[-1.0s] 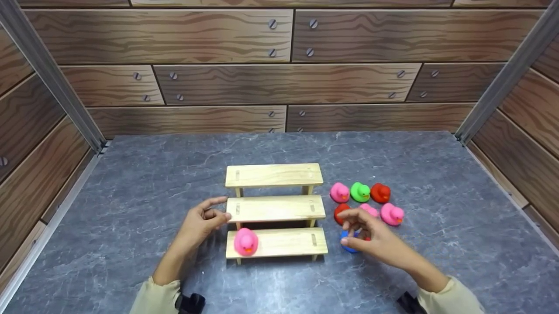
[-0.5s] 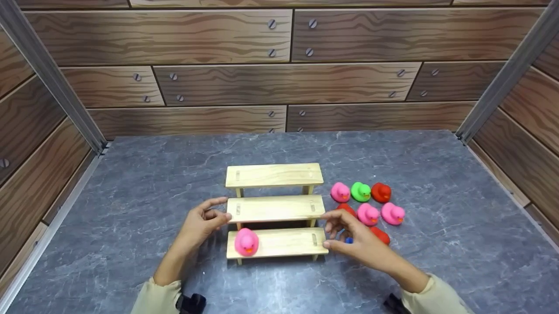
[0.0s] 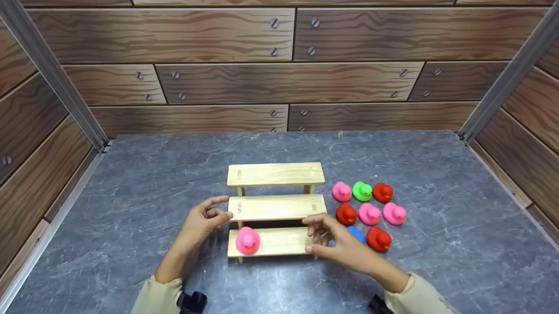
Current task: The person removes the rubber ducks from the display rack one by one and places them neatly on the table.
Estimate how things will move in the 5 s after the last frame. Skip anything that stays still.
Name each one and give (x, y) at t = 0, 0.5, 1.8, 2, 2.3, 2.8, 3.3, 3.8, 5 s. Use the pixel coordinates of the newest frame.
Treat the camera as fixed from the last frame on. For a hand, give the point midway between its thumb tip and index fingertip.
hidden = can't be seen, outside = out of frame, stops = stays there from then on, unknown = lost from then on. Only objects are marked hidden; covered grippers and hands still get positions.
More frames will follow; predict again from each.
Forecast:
pink rubber duck: (248, 242) (248, 242) (248, 242) (248, 242) (248, 242) (248, 241) (248, 241) (248, 242) (281, 232)
right hand: (311, 237) (296, 237) (263, 242) (259, 243) (258, 245) (258, 247) (259, 246) (260, 246) (292, 238)

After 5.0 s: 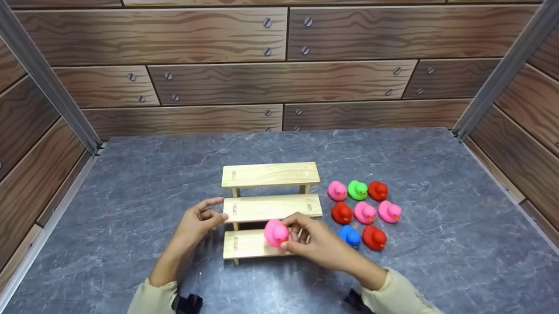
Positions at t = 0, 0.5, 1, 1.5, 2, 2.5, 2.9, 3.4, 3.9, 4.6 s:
pink rubber duck: (277, 233) (315, 221) (350, 216) (370, 215) (381, 216) (392, 217) (399, 219) (400, 225) (400, 231) (402, 233)
right hand: (288, 239) (326, 228) (361, 223) (381, 222) (391, 221) (402, 224) (409, 224) (409, 230) (411, 234) (411, 237)

